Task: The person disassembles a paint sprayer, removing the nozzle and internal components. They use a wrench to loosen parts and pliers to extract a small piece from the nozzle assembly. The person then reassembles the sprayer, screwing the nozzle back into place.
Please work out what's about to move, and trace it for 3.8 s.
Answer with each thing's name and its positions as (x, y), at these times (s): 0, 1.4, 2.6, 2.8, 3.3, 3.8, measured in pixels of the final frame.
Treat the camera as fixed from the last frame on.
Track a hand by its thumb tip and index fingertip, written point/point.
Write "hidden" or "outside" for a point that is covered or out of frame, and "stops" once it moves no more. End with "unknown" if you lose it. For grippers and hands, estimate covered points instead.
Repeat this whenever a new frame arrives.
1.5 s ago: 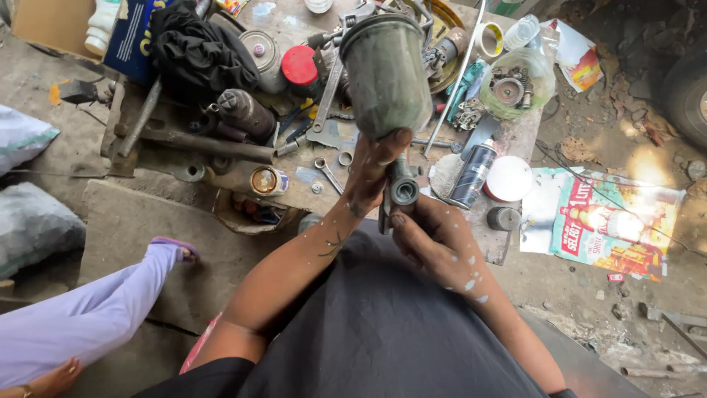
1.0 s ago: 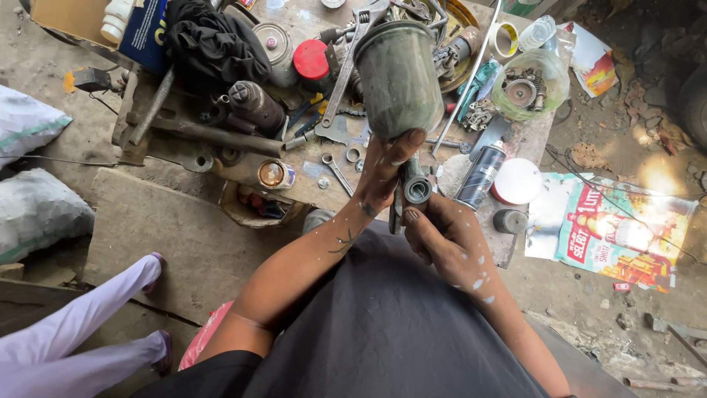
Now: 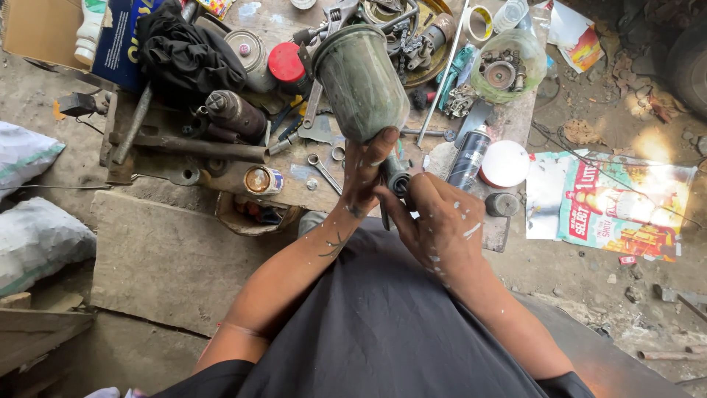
metal paint spray gun: (370, 113) (381, 114) (387, 117) (388, 117) (204, 170) (184, 242)
metal slip-joint pliers: hidden hidden hidden hidden (390, 187) (422, 197)
left hand: (406, 165)/(399, 124) (396, 140)/(399, 125) (401, 144)/(407, 134) (402, 143)/(408, 127) (215, 192)/(257, 190) (209, 257)/(211, 249)
right hand: (382, 184)/(418, 209) (374, 197)/(422, 205) (375, 195)/(425, 205) (375, 195)/(425, 205) (392, 193)/(393, 185) (310, 207)/(300, 193)

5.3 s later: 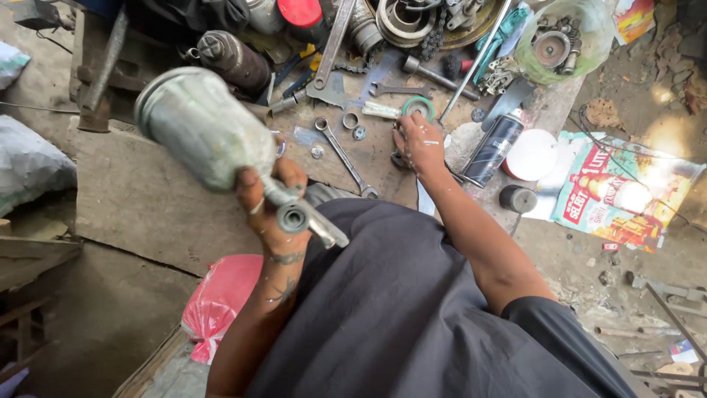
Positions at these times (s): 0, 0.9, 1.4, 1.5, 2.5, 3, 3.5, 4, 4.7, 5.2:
metal paint spray gun: (226, 149) (434, 100) (419, 100) (418, 100) (414, 105) (420, 103) (417, 106) (413, 115) (448, 114) (424, 122)
small brass nozzle: hidden (560, 249) (547, 258) (546, 262) (505, 264) (512, 285) (519, 272) (520, 225) (640, 298) outside
left hand: (254, 181)/(260, 185) (495, 164)/(472, 135) (466, 157)/(448, 132) (467, 157)/(448, 130) (461, 161)/(447, 133) (442, 156)/(444, 110) (456, 161)/(449, 142) (382, 201)/(398, 152) (423, 254)/(455, 237) (415, 250)/(443, 243)
right hand: (393, 133)/(401, 125) (506, 243)/(526, 226) (477, 238)/(503, 222) (476, 241)/(502, 225) (460, 245)/(480, 228) (445, 249)/(470, 234) (465, 245)/(478, 232) (482, 211)/(493, 199) (514, 254)/(527, 239) (520, 282)/(542, 270)

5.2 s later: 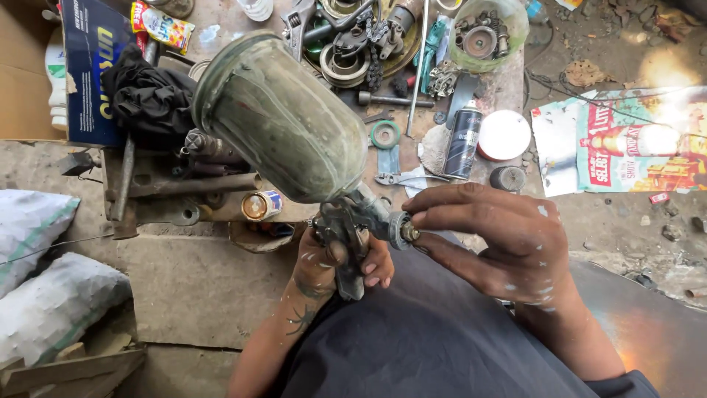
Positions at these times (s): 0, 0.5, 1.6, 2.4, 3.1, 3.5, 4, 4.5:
metal paint spray gun: (307, 153) (295, 152) (300, 153) (302, 153) (305, 158) (307, 159) (309, 154) (279, 168)
small brass nozzle: (410, 231) (397, 225) (372, 262) (365, 276) (364, 283) (365, 283) (373, 273) (388, 259)
left hand: (340, 253)/(370, 239) (333, 249)/(355, 243) (313, 235)/(360, 193) (322, 232)/(368, 195) (324, 222)/(370, 191) (325, 222)/(371, 194) (325, 226)/(371, 202) (335, 301)/(351, 273)
right hand: (417, 247)/(420, 230) (415, 239)/(404, 225) (389, 277)/(368, 258) (381, 291)/(365, 273) (371, 307)/(365, 277) (369, 309)/(365, 274) (387, 285)/(379, 268) (434, 268)/(429, 247)

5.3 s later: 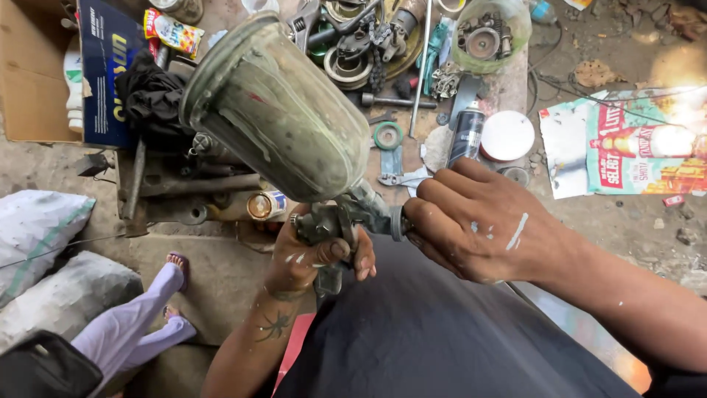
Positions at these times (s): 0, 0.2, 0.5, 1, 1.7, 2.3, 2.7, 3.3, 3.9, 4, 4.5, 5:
metal paint spray gun: (300, 146) (307, 144) (224, 154) (201, 235) (261, 203) (251, 211) (241, 206) (239, 205) (242, 202) (242, 198) (238, 201) (226, 208)
small brass nozzle: (405, 224) (409, 219) (368, 216) (287, 273) (336, 287) (325, 289) (335, 265) (333, 267) (334, 274) stops
metal slip-joint pliers: (407, 181) (407, 181) (407, 181) (397, 174) (413, 180) (417, 224) (394, 269) (363, 277) (343, 274) (344, 270) (348, 261) (345, 271)
left hand: (354, 258)/(353, 220) (364, 248)/(356, 236) (318, 248)/(325, 241) (269, 304)/(271, 258) (296, 289)/(318, 242) (287, 292)/(311, 258) (288, 290)/(309, 285) (286, 288)/(315, 272) (287, 292)/(312, 262) (287, 289)/(310, 239) (289, 294)/(312, 239) (291, 296)/(296, 238)
right hand: (420, 224)/(418, 211) (414, 230)/(425, 220) (395, 169)/(394, 179) (413, 176)/(414, 168) (429, 161)/(429, 139) (450, 180)/(444, 177) (440, 258)/(434, 253) (415, 267)/(424, 260) (393, 257)/(397, 222) (395, 256)/(396, 220) (398, 250)/(399, 214) (417, 235)/(390, 216)

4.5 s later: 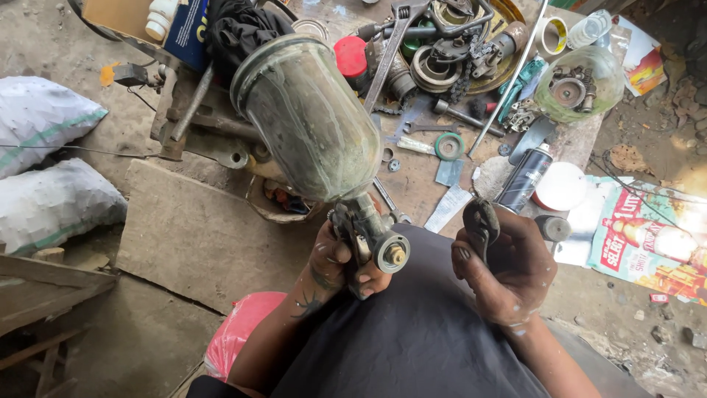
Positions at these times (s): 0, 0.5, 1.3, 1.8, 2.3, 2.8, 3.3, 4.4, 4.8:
metal paint spray gun: (326, 149) (309, 152) (338, 139) (353, 134) (367, 139) (364, 138) (381, 140) stops
small brass nozzle: (397, 255) (387, 256) (413, 238) (422, 233) (430, 245) (416, 257) (414, 258) (445, 257) (442, 255)
metal slip-joint pliers: (482, 237) (472, 245) (465, 232) (469, 229) (463, 245) (453, 252) (565, 266) (516, 288) (514, 273)
left hand: (344, 259)/(380, 214) (339, 262)/(363, 207) (360, 248)/(383, 231) (369, 243)/(381, 244) (373, 246)/(392, 247) (368, 254)/(404, 213) (371, 254)/(408, 219) stops
right hand: (462, 253)/(481, 219) (483, 245)/(477, 217) (458, 241)/(447, 227) (451, 239)/(446, 222) (462, 217)/(466, 201) (464, 230)/(458, 209) (492, 239)/(496, 215) (437, 277)/(457, 260) (433, 270)/(464, 255)

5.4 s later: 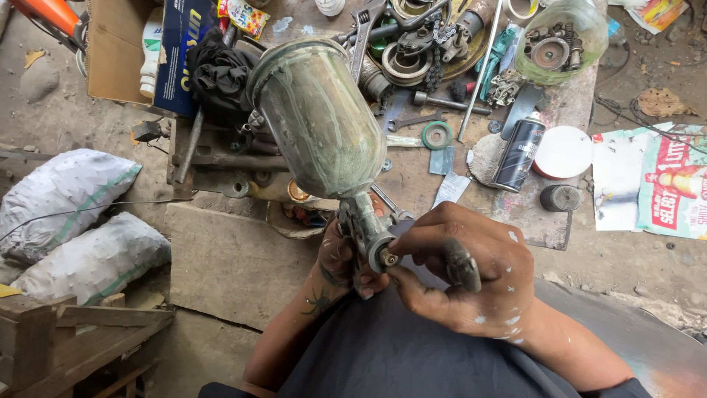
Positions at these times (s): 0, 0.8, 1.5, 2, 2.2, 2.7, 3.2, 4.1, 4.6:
small brass nozzle: (390, 258) (396, 265) (395, 266) (393, 260) (392, 261) (393, 259) (392, 255) (394, 253) (437, 210)
metal slip-joint pliers: (461, 264) (444, 279) (462, 250) (461, 252) (453, 253) (460, 236) (453, 246) (455, 233) (492, 202)
left hand: (349, 256)/(372, 229) (352, 250)/(377, 219) (351, 245)/(378, 211) (349, 251)/(378, 214) (350, 248)/(379, 212) (347, 247)/(380, 209) (346, 245)/(377, 215) (349, 251)/(374, 225) (348, 258)/(378, 215)
right hand: (397, 273)/(399, 254) (408, 280)/(388, 261) (392, 286)/(409, 262) (399, 277)/(407, 257) (391, 288)/(397, 249) (397, 284)/(406, 250) (398, 285)/(395, 238) (396, 272)/(404, 245) (446, 230)/(440, 203)

